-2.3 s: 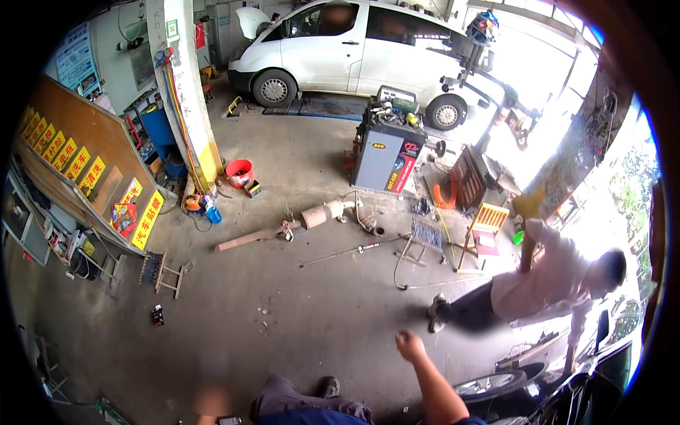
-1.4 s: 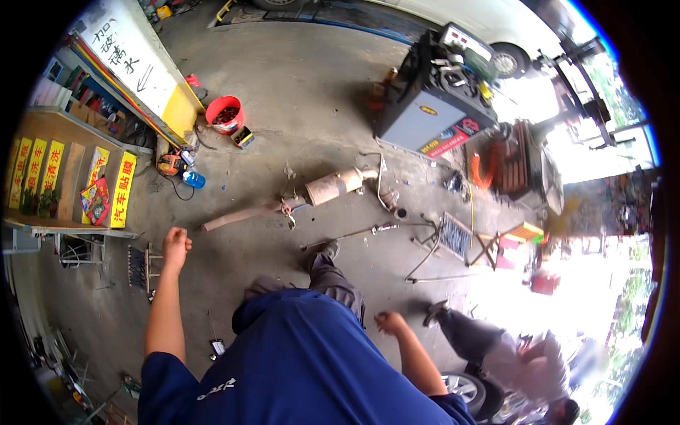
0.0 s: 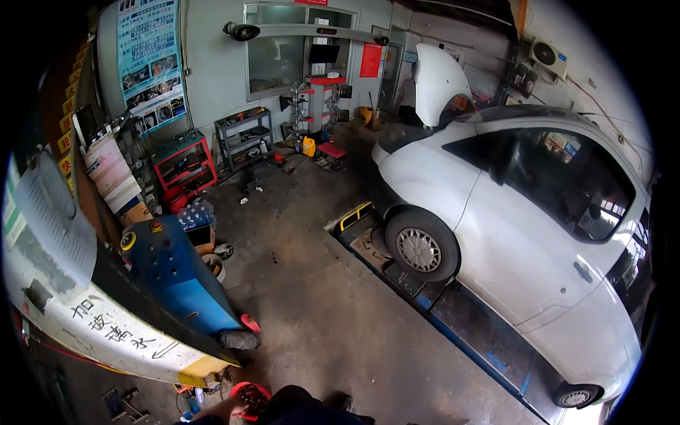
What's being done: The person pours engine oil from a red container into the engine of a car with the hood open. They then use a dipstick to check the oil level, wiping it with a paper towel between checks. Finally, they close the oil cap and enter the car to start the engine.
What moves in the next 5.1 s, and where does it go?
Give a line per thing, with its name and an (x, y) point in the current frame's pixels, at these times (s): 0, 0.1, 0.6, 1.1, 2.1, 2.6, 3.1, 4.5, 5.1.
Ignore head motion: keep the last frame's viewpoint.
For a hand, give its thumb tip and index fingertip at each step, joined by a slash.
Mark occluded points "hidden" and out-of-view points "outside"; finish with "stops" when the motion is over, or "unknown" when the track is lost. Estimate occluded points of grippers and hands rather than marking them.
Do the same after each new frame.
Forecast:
soft plastic tissue pack: (333, 74) (333, 74) (333, 74) (333, 74) (333, 74) (333, 74) (333, 74) (313, 94) (319, 109)
left hand: (249, 403)/(247, 410) (226, 409)/(226, 414) (256, 293)/(257, 292) (266, 224)/(265, 222) (281, 171)/(281, 174) (294, 148)/(295, 149) (290, 135)/(291, 136) (321, 108)/(309, 113) (324, 115)/(313, 127)
right hand: (405, 423)/(402, 424) (410, 391)/(407, 392) (385, 306)/(384, 308) (371, 249)/(371, 253) (350, 130)/(349, 132) (346, 101)/(346, 103) (333, 81)/(332, 81) (308, 97)/(308, 98) (314, 112)/(314, 113)

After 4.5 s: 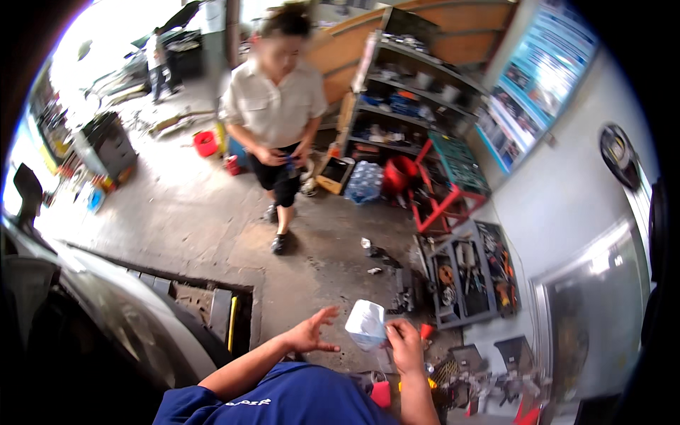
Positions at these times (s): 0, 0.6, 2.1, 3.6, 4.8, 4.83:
soft plastic tissue pack: (367, 324) (223, 203) (113, 110) (106, 86) hidden hidden
white paper towel: hidden hidden (132, 98) (139, 79) (178, 52) (178, 51)
left hand: (337, 351)/(336, 309) (219, 225)/(235, 216) (112, 120)/(118, 124) (136, 82)/(141, 83) (176, 55)/(178, 56) (176, 53)/(178, 54)
right hand: (390, 329)/(387, 329) (236, 204)/(231, 198) (137, 91)/(136, 91) (136, 78)/(137, 79) (176, 48)/(177, 52) (178, 47)/(177, 51)

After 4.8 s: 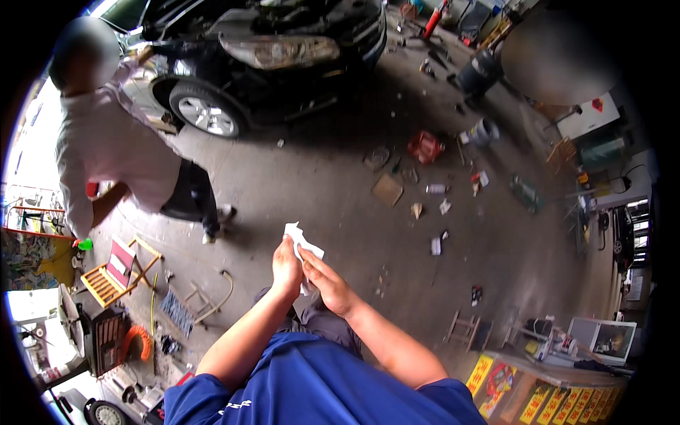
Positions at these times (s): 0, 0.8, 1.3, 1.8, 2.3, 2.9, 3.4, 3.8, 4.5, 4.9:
white paper towel: (303, 244) (370, 59) (387, 18) outside outside (354, 13) (338, 11) (332, 13) outside outside
oil dipstick with orange handle: hidden hidden hidden (311, 1) (311, 1) (311, 1) (304, 12) outside outside (412, 5)
left hand: (284, 243)/(298, 250) (359, 49)/(375, 63) (380, 7)/(396, 17) outside outside (350, 12)/(342, 14) (337, 12)/(328, 15) (335, 14)/(325, 17) outside (419, 3)/(407, 1)
right hand: (306, 272)/(295, 258) (365, 70)/(379, 58) (386, 12)/(388, 16) outside outside outside/(348, 1) (306, 16)/(299, 13) outside outside outside/(400, 1)

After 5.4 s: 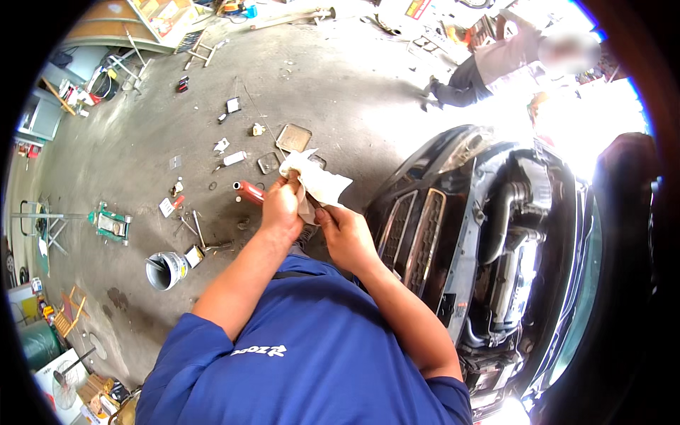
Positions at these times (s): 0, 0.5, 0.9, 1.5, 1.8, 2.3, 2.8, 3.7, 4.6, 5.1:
white paper towel: (313, 183) (273, 118) (292, 92) (396, 143) (307, 84) (380, 154) (445, 275) (474, 314) (477, 302) (483, 297)
oil dipstick with orange handle: (292, 178) (315, 180) (346, 166) (385, 110) (358, 163) (450, 210) (458, 309) (490, 340) (515, 319) (497, 284)
left hand: (295, 174)/(304, 166) (257, 108)/(260, 105) (282, 80)/(284, 78) (371, 113)/(387, 115) (314, 78)/(319, 77) (383, 126)/(385, 138) (472, 251)/(452, 262) (488, 300)/(488, 307) (483, 287)/(486, 294) (492, 284)/(489, 294)
right hand: (320, 211)/(321, 217) (365, 243)/(366, 248) (405, 246)/(401, 256) (392, 172)/(388, 181) (388, 243)/(391, 248) (440, 324)/(428, 329) (430, 380)/(416, 381) (462, 415)/(453, 416) (520, 357)/(517, 361) (489, 285)/(487, 292)

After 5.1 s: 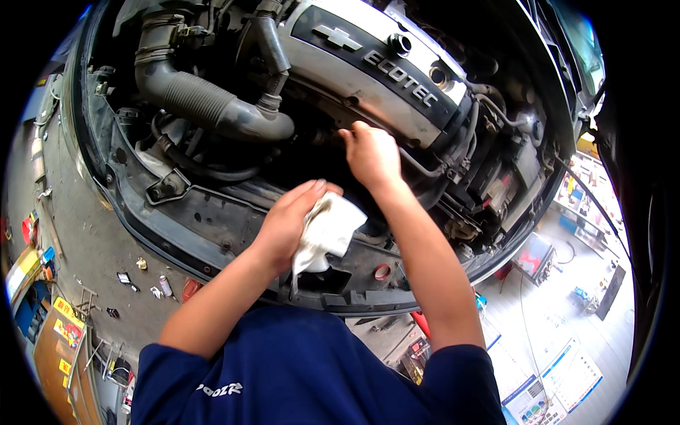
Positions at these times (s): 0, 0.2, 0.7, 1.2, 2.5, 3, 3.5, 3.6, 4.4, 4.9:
white paper towel: (327, 232) (270, 273) (337, 263) (356, 336) (325, 386) (371, 271) (359, 180) (358, 178) (213, 372) (234, 354)
oil dipstick with orange handle: (344, 133) (331, 128) (421, 210) (424, 304) (430, 324) (438, 244) (424, 180) (424, 178) (334, 126) (338, 134)
left hand: (319, 182)/(339, 196) (269, 223)/(276, 241) (351, 209)/(363, 202) (386, 288)/(402, 289) (353, 349)/(378, 344) (377, 206)/(390, 211) (347, 129)/(353, 132) (343, 128)/(349, 132) (191, 352)/(197, 346) (215, 334)/(219, 335)
right hand: (345, 132)/(358, 140) (326, 126)/(335, 132) (482, 275)/(478, 276) (479, 362)/(473, 363) (519, 368)/(514, 363) (526, 322)/(523, 308) (520, 238)/(512, 233) (517, 228)/(509, 224) (340, 109)/(348, 103) (286, 249)/(287, 216)

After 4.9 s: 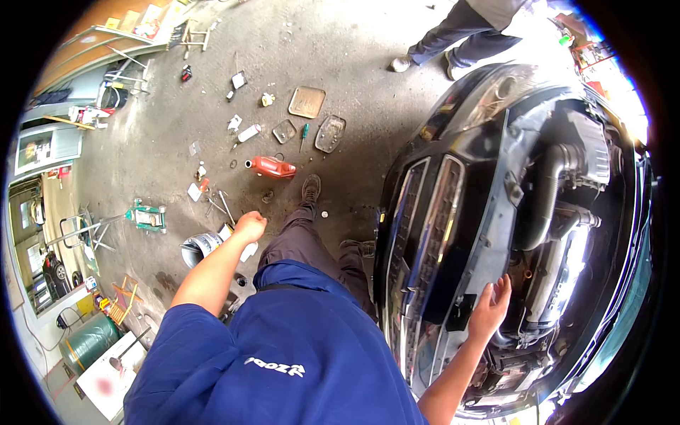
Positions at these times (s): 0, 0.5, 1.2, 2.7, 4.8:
white paper towel: (248, 250) (283, 205) (261, 179) (520, 236) (509, 220)
red engine oil jug: (272, 167) (272, 167) (294, 152) (531, 368) (545, 351)
left hand: (266, 220)/(262, 224) (284, 179)/(283, 188) (291, 158)/(289, 159) (524, 274)/(525, 270) (512, 256)/(514, 254)
right hand: (492, 285)/(507, 275) (488, 321)/(506, 328) (458, 287)/(485, 295) (524, 390)/(518, 395) (551, 366)/(543, 374)

